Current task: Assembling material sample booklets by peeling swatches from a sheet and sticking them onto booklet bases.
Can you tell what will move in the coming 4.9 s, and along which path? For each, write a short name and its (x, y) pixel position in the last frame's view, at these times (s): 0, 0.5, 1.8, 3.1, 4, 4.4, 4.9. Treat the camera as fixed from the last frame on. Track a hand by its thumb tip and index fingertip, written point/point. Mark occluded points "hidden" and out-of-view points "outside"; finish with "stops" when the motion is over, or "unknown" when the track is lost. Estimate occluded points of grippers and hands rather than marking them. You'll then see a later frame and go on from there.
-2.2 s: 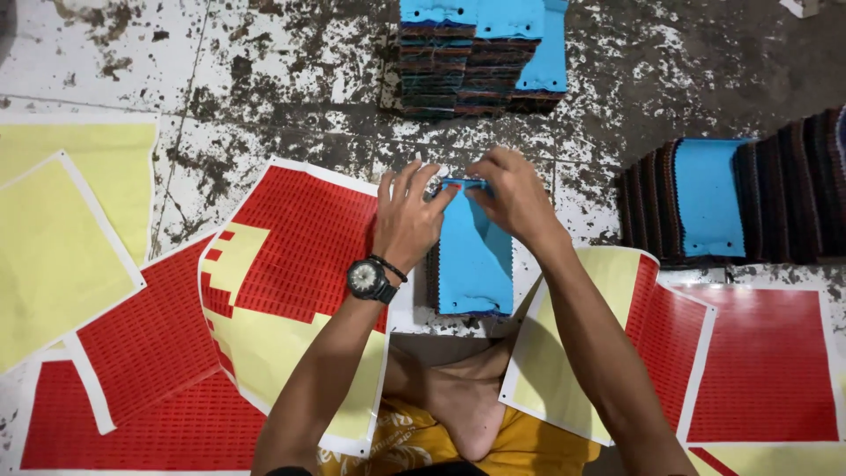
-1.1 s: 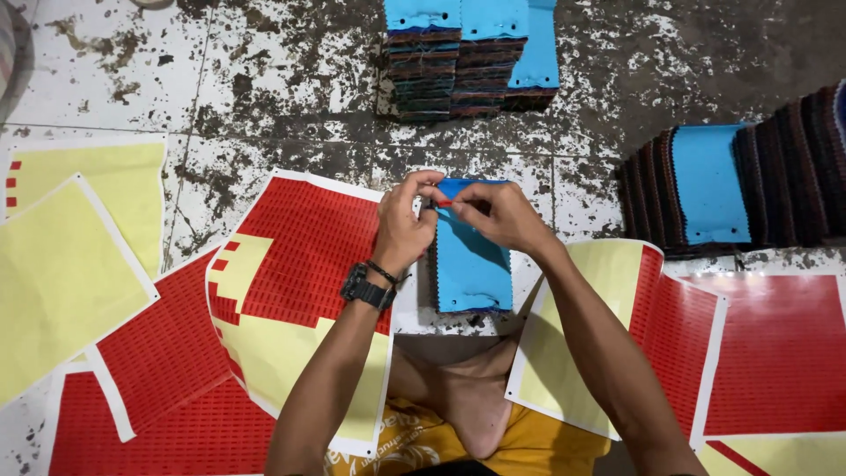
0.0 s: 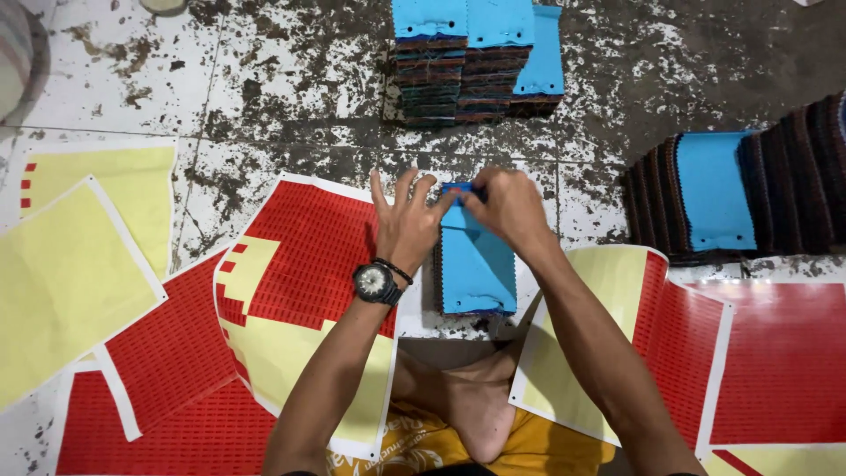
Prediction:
small red sticker: hidden (428, 187) (459, 186) hidden hidden hidden hidden
small red sticker: hidden hidden hidden (450, 205) (459, 188) hidden hidden
small red sticker: hidden hidden hidden (424, 237) hidden hidden (423, 220)
small red sticker: hidden hidden hidden (422, 244) hidden hidden (421, 226)
small red sticker: hidden hidden hidden (419, 249) hidden hidden (419, 231)
left hand: (431, 203)/(449, 196) (406, 208)/(422, 170) (431, 202)/(448, 195) (436, 201)/(447, 171) (430, 200)/(452, 192) (436, 204)/(453, 192) (428, 179)/(435, 162)
right hand: (466, 207)/(475, 197) (474, 192)/(479, 202) (466, 207)/(469, 196) (460, 209)/(456, 207) (468, 197)/(468, 199) (472, 195)/(465, 174) (467, 226)/(467, 215)

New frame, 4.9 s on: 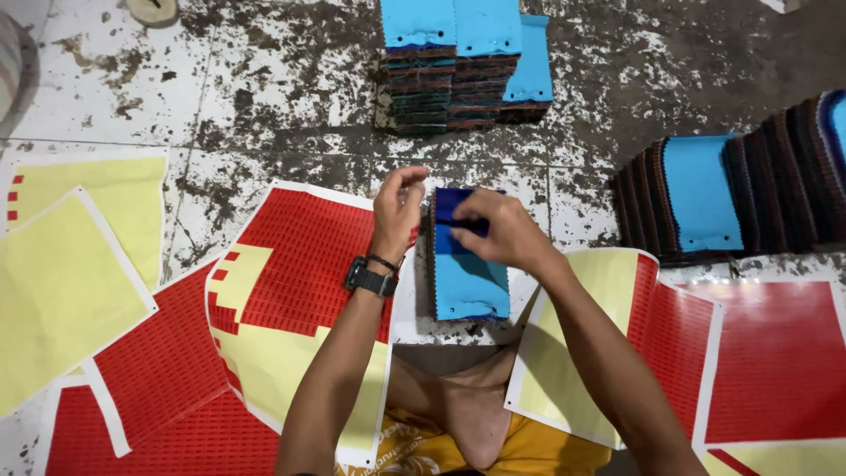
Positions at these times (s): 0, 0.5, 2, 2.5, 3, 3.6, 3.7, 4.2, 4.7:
small red sticker: (415, 229) (447, 227) (451, 197) hidden hidden hidden hidden hidden hidden
small red sticker: (414, 234) (441, 234) hidden hidden (435, 231) (451, 205) (452, 198) stops
small red sticker: (411, 239) hidden hidden hidden (433, 239) hidden hidden hidden hidden
left hand: (420, 188)/(426, 171) (451, 169)/(442, 161) (427, 207)/(443, 200) (401, 193)/(412, 173) (440, 173)/(450, 161) (400, 166)/(410, 155) (406, 176)/(415, 172) (425, 204)/(442, 201) (401, 198)/(419, 184)
right hand: (459, 233)/(459, 222) (454, 224)/(450, 219) (469, 200)/(470, 187) (465, 198)/(473, 208) (449, 231)/(443, 226) (463, 212)/(460, 212) (467, 204)/(461, 207) (458, 205)/(456, 206) (461, 194)/(464, 198)

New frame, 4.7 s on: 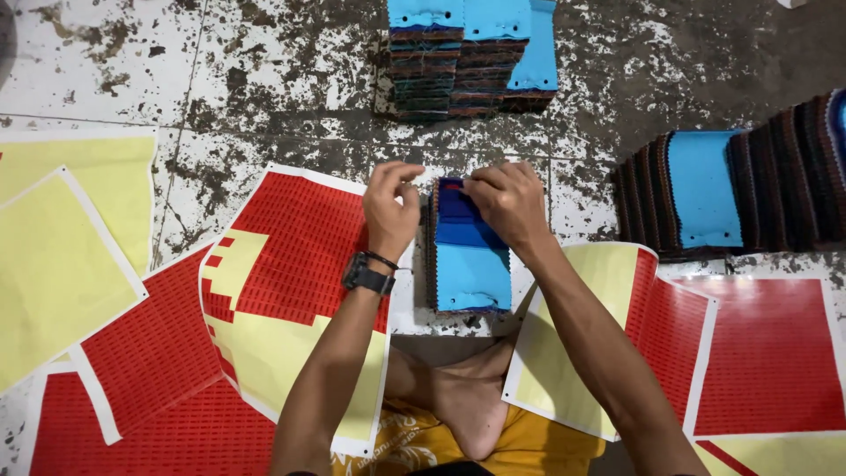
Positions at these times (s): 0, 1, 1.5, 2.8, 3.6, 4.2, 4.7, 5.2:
left hand: (403, 186)/(422, 172) (413, 157)/(419, 149) (429, 194)/(446, 189) (441, 196)/(453, 191) (447, 198)/(456, 191) (601, 359)/(627, 356) (608, 401)/(617, 384) (624, 397)/(614, 394)
right hand: (465, 182)/(467, 187) (470, 199)/(466, 199) (458, 193)/(455, 192) (489, 230)/(469, 199) (478, 323)/(464, 301) (654, 388)/(659, 377) (622, 394)/(636, 399) (618, 395)/(638, 394)

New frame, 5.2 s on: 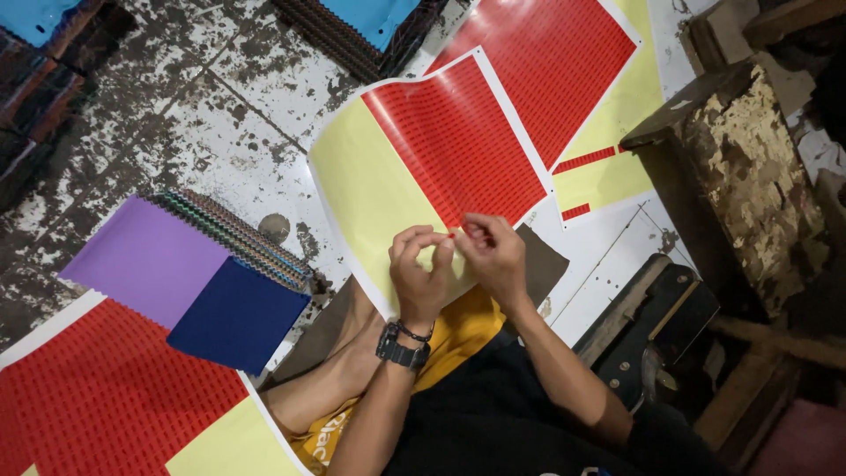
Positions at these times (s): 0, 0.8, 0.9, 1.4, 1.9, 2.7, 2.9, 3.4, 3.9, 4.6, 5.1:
small red sticker: hidden hidden hidden hidden hidden (425, 219) (415, 219) (406, 222) (409, 217) (394, 218) (389, 217)
small red sticker: hidden hidden (449, 219) (432, 228) (429, 210) (409, 206) (398, 206) (391, 212) (393, 207) (377, 210) (371, 209)
small red sticker: hidden (439, 237) (434, 227) (415, 210) (414, 193) (384, 191) (375, 191) (370, 200) (376, 197) (358, 201) (350, 201)
small red sticker: (451, 235) (422, 214) (419, 210) (405, 198) (395, 194) (378, 189) (368, 191) (357, 199) (363, 196) (342, 201) (334, 202)
small red sticker: hidden hidden hidden hidden hidden hidden (409, 268) (392, 272) (392, 266) (382, 269) (370, 266)
left hand: (451, 243)/(446, 244) (442, 243)/(420, 217) (437, 240)/(414, 215) (435, 230)/(399, 200) (449, 233)/(407, 195) (386, 215)/(375, 193) (376, 217)/(363, 193) (359, 226)/(354, 203) (361, 219)/(360, 198) (342, 226)/(341, 203) (332, 226)/(334, 203)
right hand: (453, 236)/(466, 217) (444, 226)/(455, 217) (447, 226)/(455, 221) (443, 221)/(457, 207) (450, 247)/(447, 229) (418, 270)/(422, 262) (444, 207)/(456, 195) (444, 208)/(454, 202) (441, 207)/(447, 204) (435, 199)/(449, 187) (415, 246)/(425, 239)

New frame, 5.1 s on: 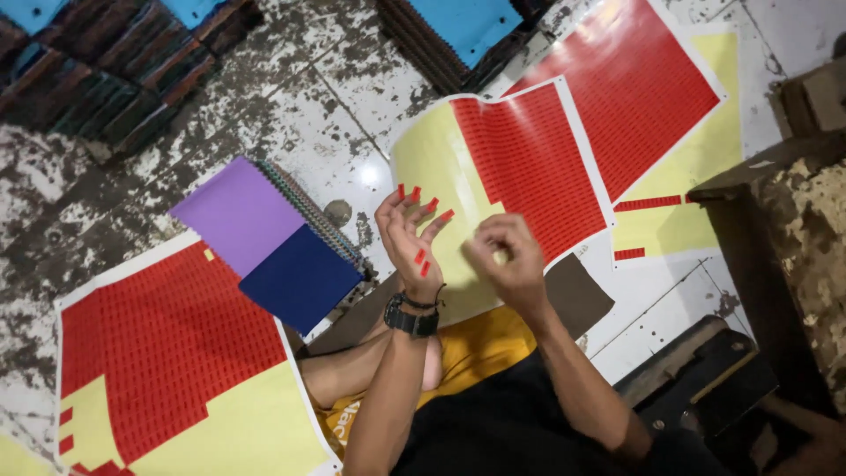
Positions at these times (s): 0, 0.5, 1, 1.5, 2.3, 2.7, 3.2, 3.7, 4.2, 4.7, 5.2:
small red sticker: (447, 214) (383, 229) (173, 314) (180, 222) (193, 209) (185, 209) (185, 209) hidden hidden hidden hidden
small red sticker: (432, 204) (365, 213) (141, 294) hidden hidden hidden (146, 239) (175, 224) (191, 207) (200, 201) hidden
small red sticker: (415, 193) (344, 205) hidden hidden hidden hidden (119, 235) hidden hidden hidden (165, 236)
small red sticker: (400, 192) (328, 205) hidden hidden hidden hidden hidden hidden hidden hidden hidden
small red sticker: (420, 257) (365, 297) hidden hidden hidden hidden hidden hidden hidden hidden (179, 281)
small red sticker: (426, 268) (371, 313) hidden hidden hidden hidden hidden hidden hidden hidden (184, 294)
small red sticker: hidden (373, 328) hidden hidden hidden hidden hidden hidden hidden hidden (185, 308)
left hand: (395, 212)/(400, 193) (323, 232)/(329, 201) (137, 317)/(176, 304) (157, 271)/(141, 247) (186, 240)/(184, 222) (165, 246)/(152, 218) (131, 257)/(105, 232) (165, 242)/(148, 213) (175, 246)/(177, 222) (192, 239)/(189, 215) (142, 245)/(129, 219)
right hand: (466, 246)/(476, 241) (400, 253)/(408, 235) (184, 304)/(175, 307) (192, 219)/(195, 218) (218, 215)/(213, 208) (209, 192)/(218, 195) (198, 197)/(211, 196) (200, 221)/(193, 217) (212, 208)/(212, 210) (228, 188)/(203, 178) (232, 248)/(217, 236)

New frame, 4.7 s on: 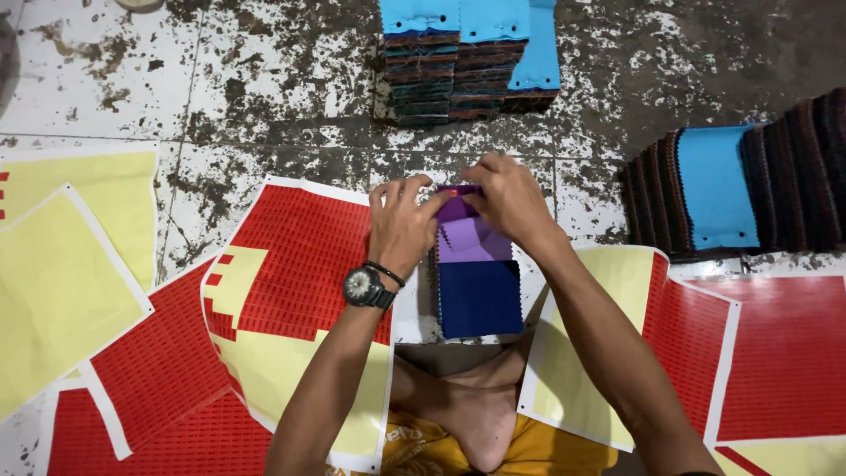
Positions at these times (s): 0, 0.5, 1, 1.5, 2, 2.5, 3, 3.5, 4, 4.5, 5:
small red sticker: hidden (433, 200) (444, 200) (451, 193) (450, 193) hidden hidden hidden hidden hidden hidden
small red sticker: hidden hidden hidden hidden hidden (418, 192) (449, 206) (451, 198) hidden hidden hidden
small red sticker: hidden (412, 234) (422, 239) hidden hidden hidden (430, 239) (433, 233) (437, 226) (441, 219) (456, 194)
small red sticker: hidden (407, 244) (415, 247) hidden hidden hidden (422, 250) (426, 244) (430, 239) (434, 234) hidden
small red sticker: hidden (399, 253) (406, 256) hidden hidden hidden (414, 257) (418, 253) (422, 248) (426, 243) hidden
left hand: (429, 212)/(444, 197) (413, 194)/(429, 175) (427, 201)/(441, 178) (421, 199)/(437, 185) (436, 207)/(447, 199) (403, 197)/(415, 172) (430, 201)/(443, 175) (424, 203)/(443, 200) (427, 206)/(443, 201) (451, 171)/(460, 162) (418, 176)/(426, 169)
right hand: (472, 198)/(465, 181) (461, 240)/(460, 225) (463, 201)/(458, 203) (462, 201)/(458, 203) (458, 213)/(458, 206) (467, 194)/(475, 203) (464, 212)/(460, 211) (461, 201)/(456, 202) (469, 197)/(465, 188) (457, 218)/(448, 210) (466, 196)/(463, 201)

